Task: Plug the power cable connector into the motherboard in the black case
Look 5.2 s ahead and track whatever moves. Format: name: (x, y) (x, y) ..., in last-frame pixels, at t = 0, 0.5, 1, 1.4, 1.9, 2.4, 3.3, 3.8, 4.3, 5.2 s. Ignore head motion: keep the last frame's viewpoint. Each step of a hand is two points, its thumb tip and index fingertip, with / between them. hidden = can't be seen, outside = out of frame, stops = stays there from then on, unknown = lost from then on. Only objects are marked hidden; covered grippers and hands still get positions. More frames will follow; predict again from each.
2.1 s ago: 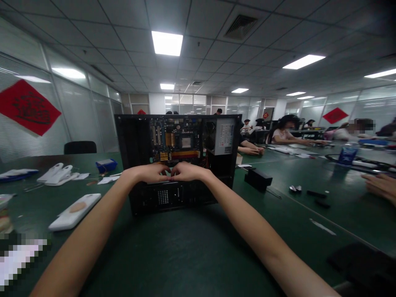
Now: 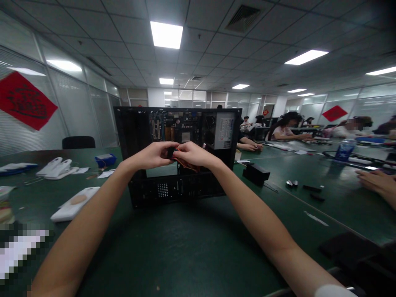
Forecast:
power cable connector with multicolored wires: (173, 153) (174, 152) (174, 152) (175, 153) (175, 151) (176, 152) (180, 137) (180, 132) (188, 150) (187, 160)
left hand: (174, 162)/(181, 147) (175, 163)/(183, 147) (176, 162)/(183, 147) (176, 162)/(184, 149) (178, 161)/(183, 145) (178, 164)/(182, 147) (175, 140)/(178, 134) (173, 140)/(175, 137) (183, 151)/(187, 151) (181, 161)/(185, 162)
right hand: (173, 154)/(180, 160) (170, 157)/(181, 160) (172, 159)/(183, 160) (172, 160)/(176, 161) (177, 157)/(176, 158) (178, 160)/(178, 161) (175, 138)/(175, 140) (186, 135)/(178, 127) (197, 153)/(194, 152) (193, 164)/(193, 163)

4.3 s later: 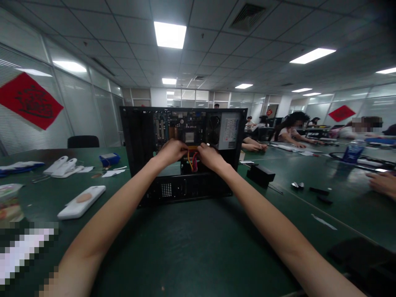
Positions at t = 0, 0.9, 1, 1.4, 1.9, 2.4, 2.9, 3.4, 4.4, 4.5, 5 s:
power cable connector with multicolored wires: (192, 150) (191, 160) stops
left hand: (187, 151)/(191, 152) (184, 161)/(188, 162) (184, 161)/(188, 162) (183, 161)/(187, 161) stops
right hand: (201, 153)/(198, 153) (196, 164)/(196, 163) (196, 165)/(196, 163) (195, 165)/(196, 164) (196, 166)/(196, 164) (196, 165)/(194, 162) stops

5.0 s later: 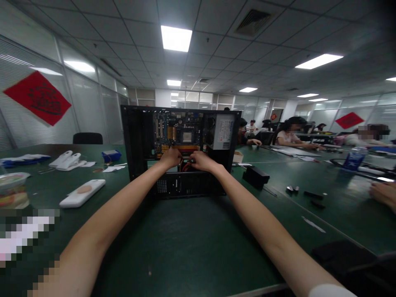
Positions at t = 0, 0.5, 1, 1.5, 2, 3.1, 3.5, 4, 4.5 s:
right hand: (192, 164)/(189, 162) (192, 163)/(189, 160) (192, 164)/(189, 161) (190, 161)/(188, 160) (187, 158)/(185, 156) (187, 159)/(187, 156) (191, 159)/(189, 159) (194, 158)/(190, 160) (194, 158)/(191, 159)

